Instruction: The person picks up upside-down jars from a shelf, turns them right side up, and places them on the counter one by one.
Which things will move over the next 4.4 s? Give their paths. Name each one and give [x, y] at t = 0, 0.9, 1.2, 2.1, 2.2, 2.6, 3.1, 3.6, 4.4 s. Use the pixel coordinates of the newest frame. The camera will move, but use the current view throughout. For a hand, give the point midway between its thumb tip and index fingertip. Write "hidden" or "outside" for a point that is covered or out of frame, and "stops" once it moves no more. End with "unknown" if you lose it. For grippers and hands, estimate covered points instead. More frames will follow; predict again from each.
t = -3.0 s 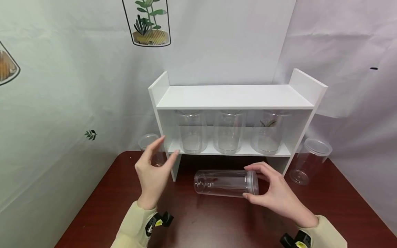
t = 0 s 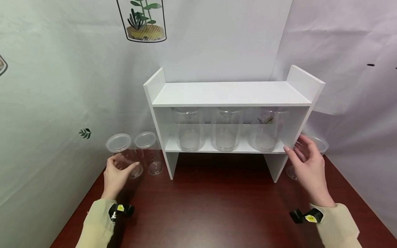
left hand: [123, 160] [116, 156] [110, 150] [147, 154] [153, 155] [179, 161] [206, 161] [236, 161] [261, 148]

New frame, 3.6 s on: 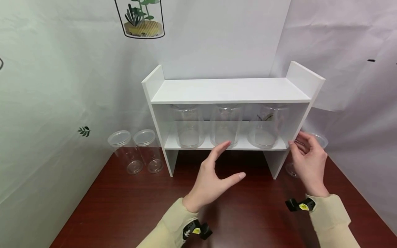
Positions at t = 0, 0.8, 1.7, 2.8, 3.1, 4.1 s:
wide clear plastic jar with lid: [268, 126] [268, 126] [267, 127] [270, 130] [271, 131] [254, 151]
left hand: [235, 158] [260, 145] [260, 129] [261, 135] [263, 138] [251, 165]

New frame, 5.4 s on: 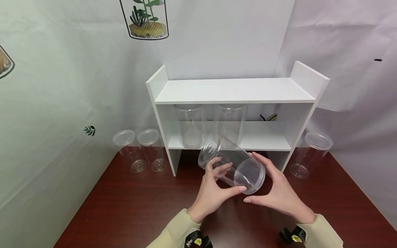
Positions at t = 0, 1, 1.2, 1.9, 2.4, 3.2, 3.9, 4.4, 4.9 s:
wide clear plastic jar with lid: [231, 164] [239, 169] [239, 169] [252, 180] [261, 181] [268, 182] stops
left hand: [230, 173] [175, 151] [163, 144] [161, 132] stops
right hand: [248, 178] [257, 178] [258, 179] [261, 179] [267, 177] [271, 174] [272, 166] [252, 150] [233, 140]

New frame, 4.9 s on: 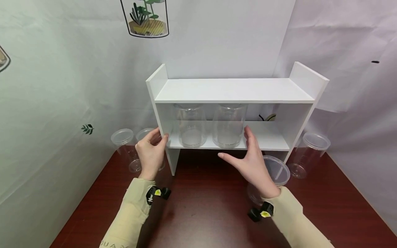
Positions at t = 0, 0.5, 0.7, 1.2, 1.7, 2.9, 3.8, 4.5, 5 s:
wide clear plastic jar with lid: [230, 125] [230, 125] [229, 125] [230, 125] [232, 129] [232, 135] [223, 158] [223, 174] [224, 176]
left hand: [160, 130] [160, 130] [160, 130] [160, 130] [160, 130] [156, 128] [204, 167] [209, 177] [211, 181]
right hand: [233, 139] [230, 132] [232, 130] [231, 132] [234, 137] [237, 146] [235, 161] [224, 172] [224, 170]

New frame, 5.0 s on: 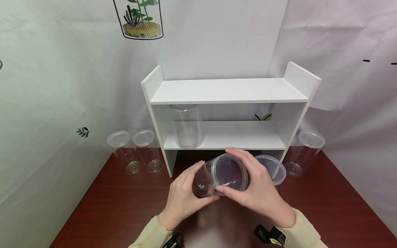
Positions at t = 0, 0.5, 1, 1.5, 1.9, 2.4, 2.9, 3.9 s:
wide clear plastic jar with lid: [220, 176] [213, 175] [217, 176] [225, 179] [231, 179] stops
left hand: [208, 181] [207, 182] [212, 184] [222, 187] [227, 188] [227, 184] [219, 178] [179, 138]
right hand: [220, 170] [255, 150] [296, 136] [297, 126] [291, 126] [295, 123] stops

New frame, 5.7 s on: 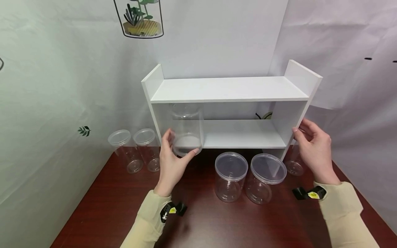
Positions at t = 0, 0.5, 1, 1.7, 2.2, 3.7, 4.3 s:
wide clear plastic jar with lid: [187, 130] [180, 138] [175, 146] [176, 154] [180, 160] [184, 184] [186, 183]
left hand: [180, 140] [173, 149] [163, 158] [160, 165] [162, 167] [165, 154] [152, 122]
right hand: [296, 122] [296, 122] [296, 122] [297, 123] [236, 156] [185, 189] [187, 188]

